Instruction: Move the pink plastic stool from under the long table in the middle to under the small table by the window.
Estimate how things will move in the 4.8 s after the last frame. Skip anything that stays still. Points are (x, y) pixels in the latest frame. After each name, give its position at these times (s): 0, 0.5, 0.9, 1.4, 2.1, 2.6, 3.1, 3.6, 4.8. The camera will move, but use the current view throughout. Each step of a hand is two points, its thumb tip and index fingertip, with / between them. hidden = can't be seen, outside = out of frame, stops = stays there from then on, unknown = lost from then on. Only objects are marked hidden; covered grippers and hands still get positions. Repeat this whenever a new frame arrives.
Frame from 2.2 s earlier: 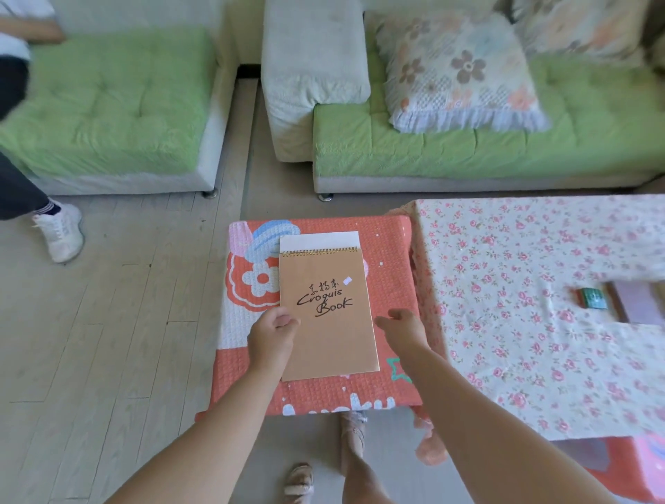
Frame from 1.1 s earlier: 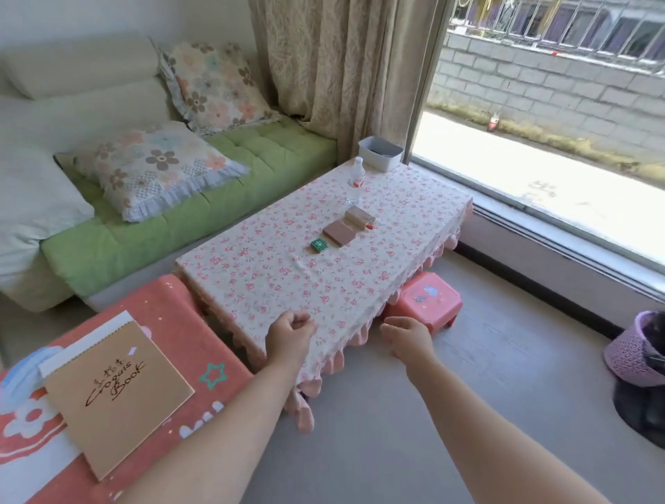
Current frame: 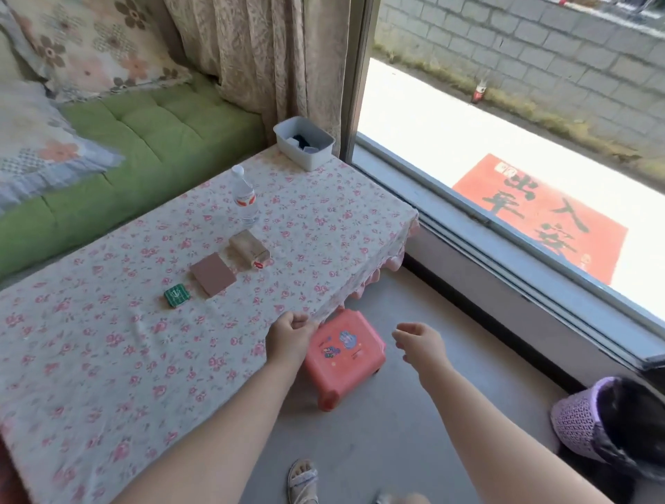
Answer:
pink plastic stool: (342, 351) (342, 351) (342, 351) (345, 354) (359, 357) (374, 352) (341, 424) outside outside
left hand: (314, 321)/(310, 319) (334, 313)/(327, 316) (331, 343)/(324, 347) (320, 363)/(307, 373) (335, 361)/(326, 369) (346, 365)/(334, 381) (309, 491)/outside outside unknown
right hand: (395, 334)/(395, 327) (395, 297)/(392, 293) (385, 313)/(383, 311) (368, 332)/(374, 322) (377, 331)/(378, 324) (398, 314)/(394, 305) (368, 358)/(359, 333) outside outside

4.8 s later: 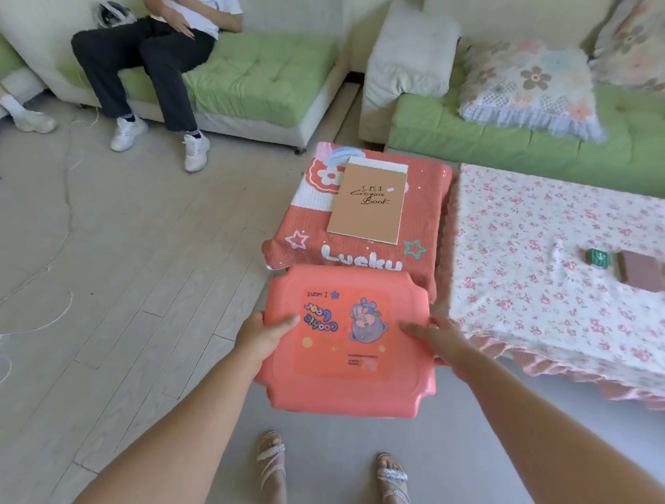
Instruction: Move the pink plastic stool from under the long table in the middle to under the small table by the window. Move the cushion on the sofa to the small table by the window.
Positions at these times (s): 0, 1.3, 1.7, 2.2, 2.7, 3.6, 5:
pink plastic stool: (347, 339) (321, 362) (322, 363) (322, 364) (322, 364) (322, 364) hidden
left hand: (305, 314)/(287, 320) (301, 346)/(293, 346) (303, 347)/(294, 346) (305, 339)/(288, 333) (313, 289)/(296, 283) (258, 175)/(252, 165) outside
right hand: (399, 323)/(418, 317) (348, 369)/(363, 370) (349, 371)/(364, 370) (345, 351)/(364, 347) (369, 295)/(391, 290) (334, 188)/(360, 185) (328, 6)/(344, 10)

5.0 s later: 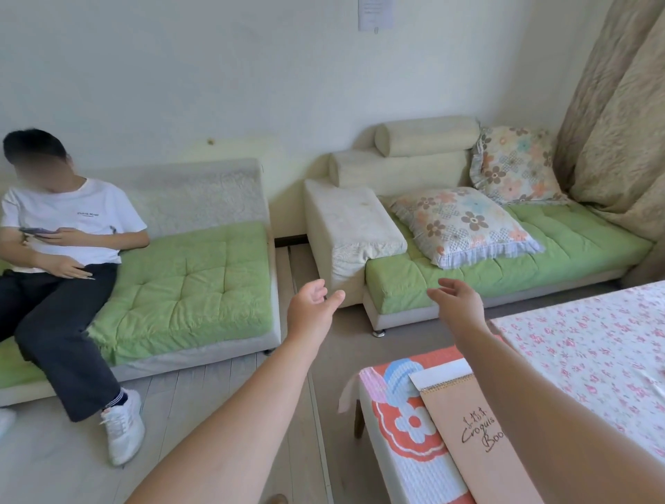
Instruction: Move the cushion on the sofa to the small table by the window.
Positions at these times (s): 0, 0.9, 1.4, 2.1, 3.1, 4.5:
floral cushion with ruffled edge: (462, 224) (462, 224) (462, 224) (462, 224) (462, 224) (475, 203)
left hand: (341, 292)/(323, 279) (339, 185)/(332, 184) (393, 172)/(387, 174) (444, 162)/(438, 166) (446, 192)/(435, 199) (439, 178)/(433, 198)
right hand: (429, 286)/(437, 279) (389, 195)/(398, 196) (435, 179)/(444, 182) (485, 170)/(492, 174) (491, 196)/(495, 199) (512, 185)/(503, 197)

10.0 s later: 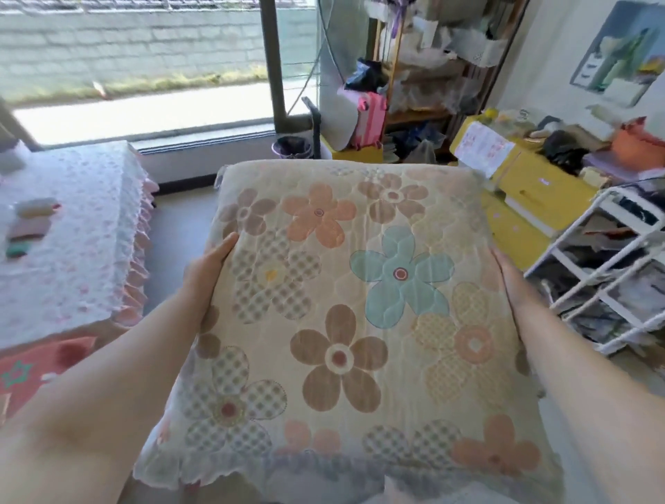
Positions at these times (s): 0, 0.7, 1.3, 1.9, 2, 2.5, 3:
floral cushion with ruffled edge: (351, 322) (274, 259) (223, 261) (238, 297) (239, 307) (226, 370) (229, 399)
left hand: (237, 231)/(236, 247) (127, 265)/(120, 300) (95, 315)/(87, 368) (187, 392)/(209, 420) (191, 406)/(214, 430) (197, 457)/(211, 478) (206, 485)/(216, 500)
right hand: (488, 249)/(475, 265) (306, 160)/(304, 179) (205, 173)/(208, 196) (182, 228)/(199, 247) (184, 243)/(201, 256) (187, 309)/(200, 318) (196, 341)/(207, 345)

